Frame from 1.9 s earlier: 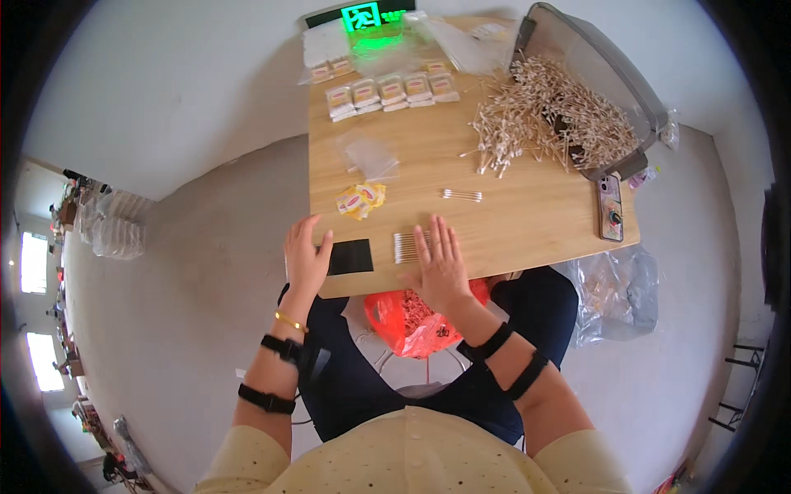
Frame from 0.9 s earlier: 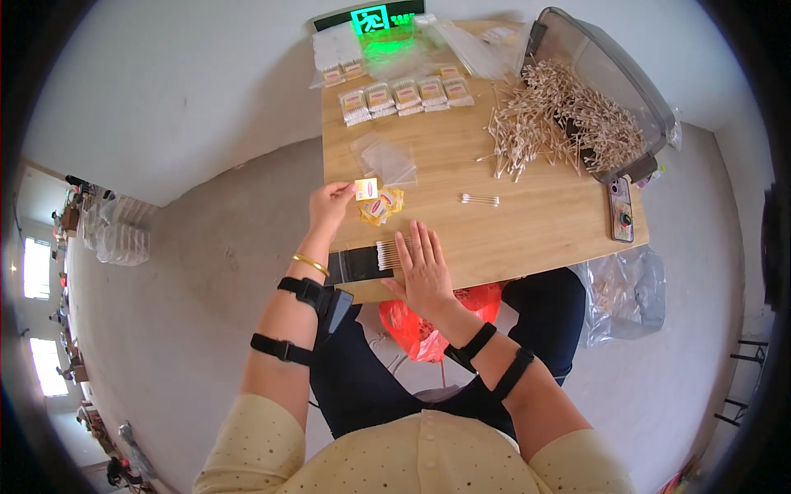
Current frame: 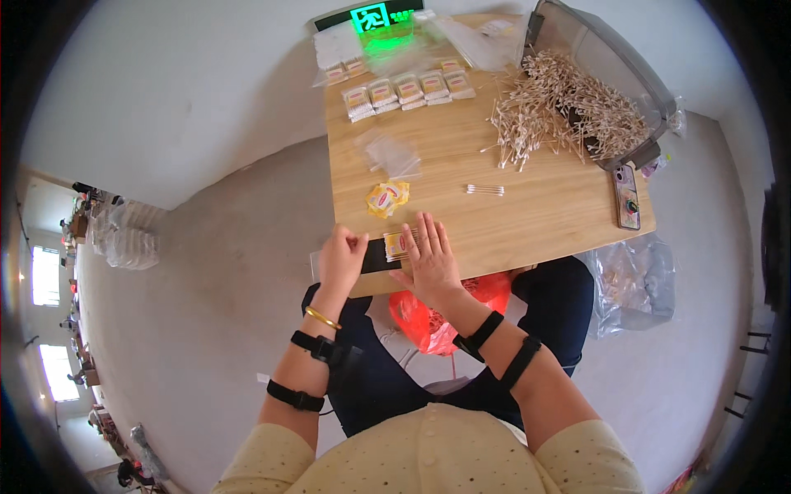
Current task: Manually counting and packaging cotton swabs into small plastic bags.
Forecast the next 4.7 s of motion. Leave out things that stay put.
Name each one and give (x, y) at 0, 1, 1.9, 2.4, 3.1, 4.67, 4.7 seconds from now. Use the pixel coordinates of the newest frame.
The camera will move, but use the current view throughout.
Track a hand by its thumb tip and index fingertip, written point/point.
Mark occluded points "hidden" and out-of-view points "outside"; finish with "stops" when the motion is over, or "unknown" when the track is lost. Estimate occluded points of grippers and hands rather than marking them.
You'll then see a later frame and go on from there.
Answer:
row of cotton swabs: (403, 246) (362, 254) (338, 258) stops
yellow paper label: (395, 245) (358, 254) (334, 258) stops
row of cotton swabs: (484, 189) (484, 189) (484, 189) (485, 189) (484, 199) (480, 206) (480, 206)
left hand: (369, 238)/(356, 245) (352, 255)/(345, 259) (353, 260)/(330, 246) (402, 242)/(377, 213) (490, 238)/(479, 197) (484, 249)/(471, 207) (484, 249)/(470, 207)
right hand: (392, 271)/(408, 225) (356, 283)/(368, 235) (343, 291)/(356, 241) (495, 202)/(501, 186) (500, 153)/(495, 149) (495, 193)/(497, 190) (496, 193)/(498, 191)

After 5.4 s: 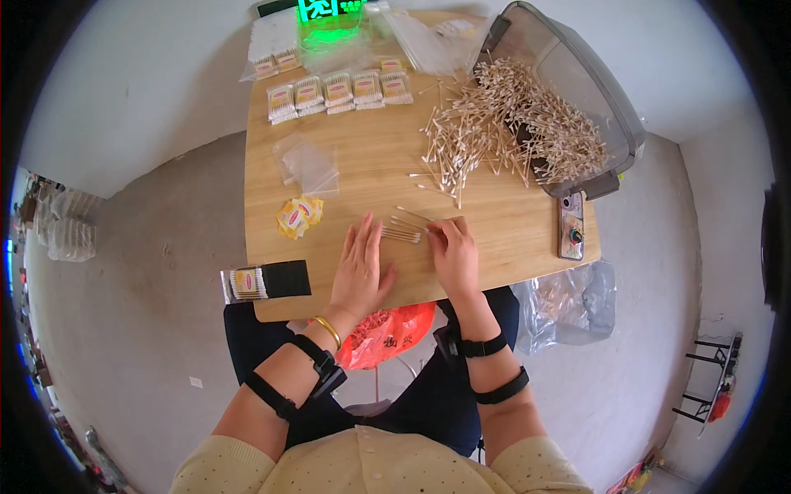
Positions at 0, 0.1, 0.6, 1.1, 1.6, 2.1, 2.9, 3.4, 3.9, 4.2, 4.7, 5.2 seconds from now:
row of cotton swabs: (399, 232) (401, 231) (400, 234) (400, 235) (403, 233) (397, 245) (398, 242) (402, 244) (399, 244) (402, 246) (400, 245) (375, 244)
left hand: (391, 265)/(379, 222) (392, 264)/(380, 222) (399, 266)/(393, 224) (398, 266)/(392, 224) (400, 266)/(394, 224) (398, 267)/(390, 224) (400, 266)/(391, 225) (400, 268)/(400, 232) (400, 266)/(391, 225) (404, 268)/(393, 225) (398, 265)/(390, 224) (386, 260)/(368, 214)
right hand: (433, 235)/(432, 225) (431, 232)/(430, 223) (431, 219)/(433, 212) (426, 209)/(431, 205) (430, 181)/(435, 177) (415, 189)/(417, 182) (426, 209)/(425, 195) (421, 231)/(418, 212) (415, 229)/(403, 218) (429, 241)/(427, 228) (424, 232)/(424, 225) (385, 231)/(393, 200)

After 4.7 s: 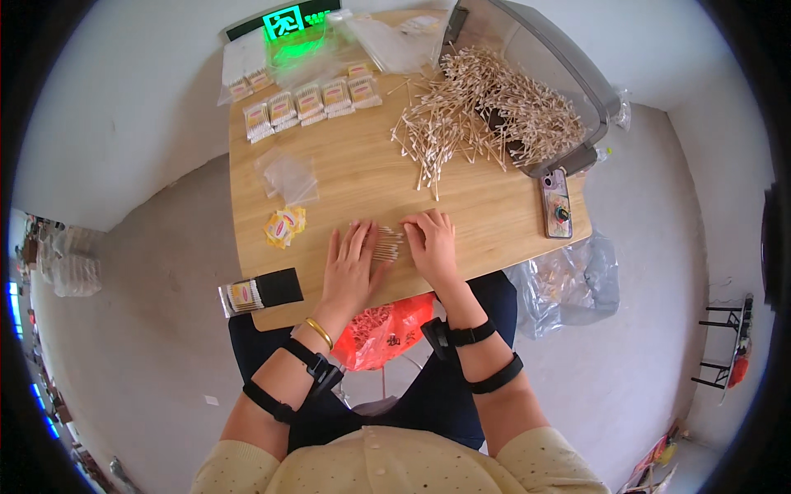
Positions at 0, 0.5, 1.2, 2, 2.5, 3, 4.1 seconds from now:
row of cotton swabs: (384, 243) (360, 245) (375, 243) stops
left hand: (385, 263)/(372, 224) (374, 259)/(350, 218) (383, 264)/(371, 223) (377, 268)/(344, 221) (363, 261)/(340, 220) (333, 261)/(346, 253) (335, 261)/(347, 247)
right hand: (406, 228)/(406, 221) (366, 232)/(371, 200) (423, 230)/(422, 206) (367, 263)/(384, 219) (362, 265)/(380, 218) (362, 268)/(380, 219) unknown

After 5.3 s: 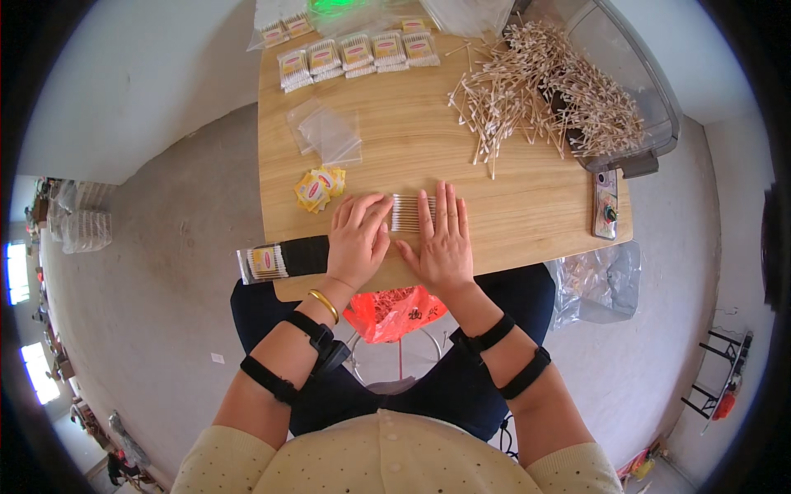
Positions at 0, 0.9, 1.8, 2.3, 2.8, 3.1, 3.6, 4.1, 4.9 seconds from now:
row of cotton swabs: (412, 212) hidden (306, 254) (305, 255) (290, 256) (289, 256) (274, 260) (282, 259) (269, 262)
left hand: (382, 226)/(388, 199) (246, 236)/(246, 239) (284, 244)/(284, 229) (259, 233)/(270, 245) (252, 234)/(268, 241) (240, 236)/(258, 248) (251, 234)/(260, 250) (253, 235)/(264, 245) (213, 248)/(221, 256)

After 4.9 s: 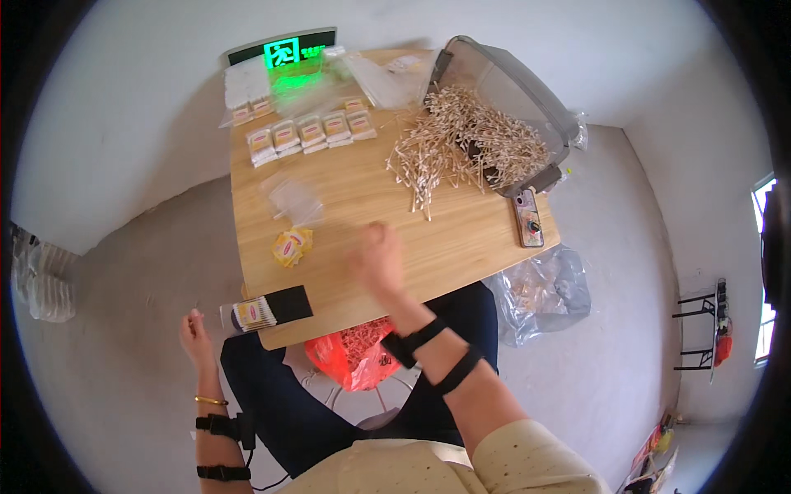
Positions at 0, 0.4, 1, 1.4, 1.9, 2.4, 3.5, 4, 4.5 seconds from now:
bunch of cotton swabs: hidden hidden (394, 201) (386, 207) (376, 237) (378, 236) (383, 250) (383, 244) (380, 235)
left hand: (195, 309)/(201, 318) (329, 272)/(325, 266) (373, 232)/(354, 199) (370, 291)/(374, 259) (368, 255)/(362, 227) (383, 270)/(365, 233) (387, 280)/(378, 240) (391, 274)/(374, 232) (392, 256)/(369, 216)
right hand: (350, 253)/(364, 229) (378, 218)/(398, 191) (415, 214)/(410, 192) (397, 205)/(394, 200) (393, 239)/(382, 218) (408, 230)/(405, 224) (412, 218)/(412, 214) (416, 245)/(415, 239) (449, 230)/(455, 225)

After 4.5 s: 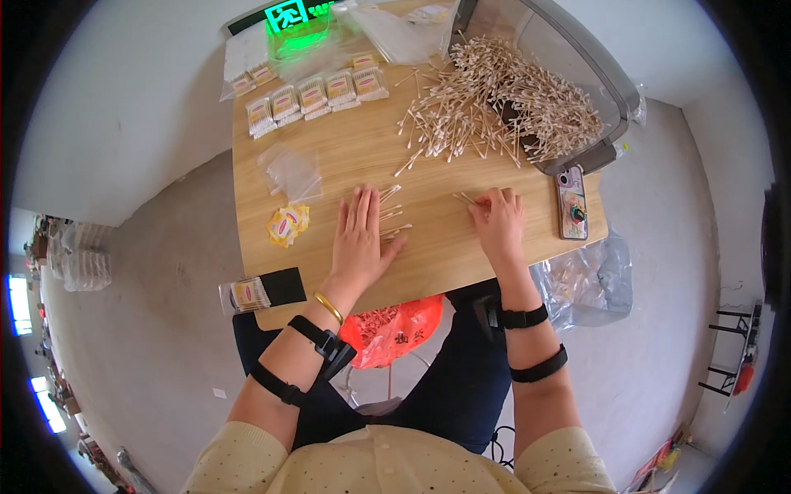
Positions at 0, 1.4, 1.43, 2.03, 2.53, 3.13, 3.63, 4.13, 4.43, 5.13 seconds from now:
left hand: (402, 236)/(374, 190) (416, 243)/(389, 193) (416, 243)/(390, 193) (376, 221)/(362, 196) (383, 245)/(381, 241) (377, 237)/(374, 235) (378, 261)/(373, 250) (374, 252)/(371, 246) (377, 250)/(374, 241) (386, 243)/(377, 228)
right hand: (474, 207)/(480, 201) (427, 180)/(421, 176) (427, 180)/(421, 175) (398, 188)/(389, 178) (434, 192)/(426, 188) (425, 196)/(425, 192) stops

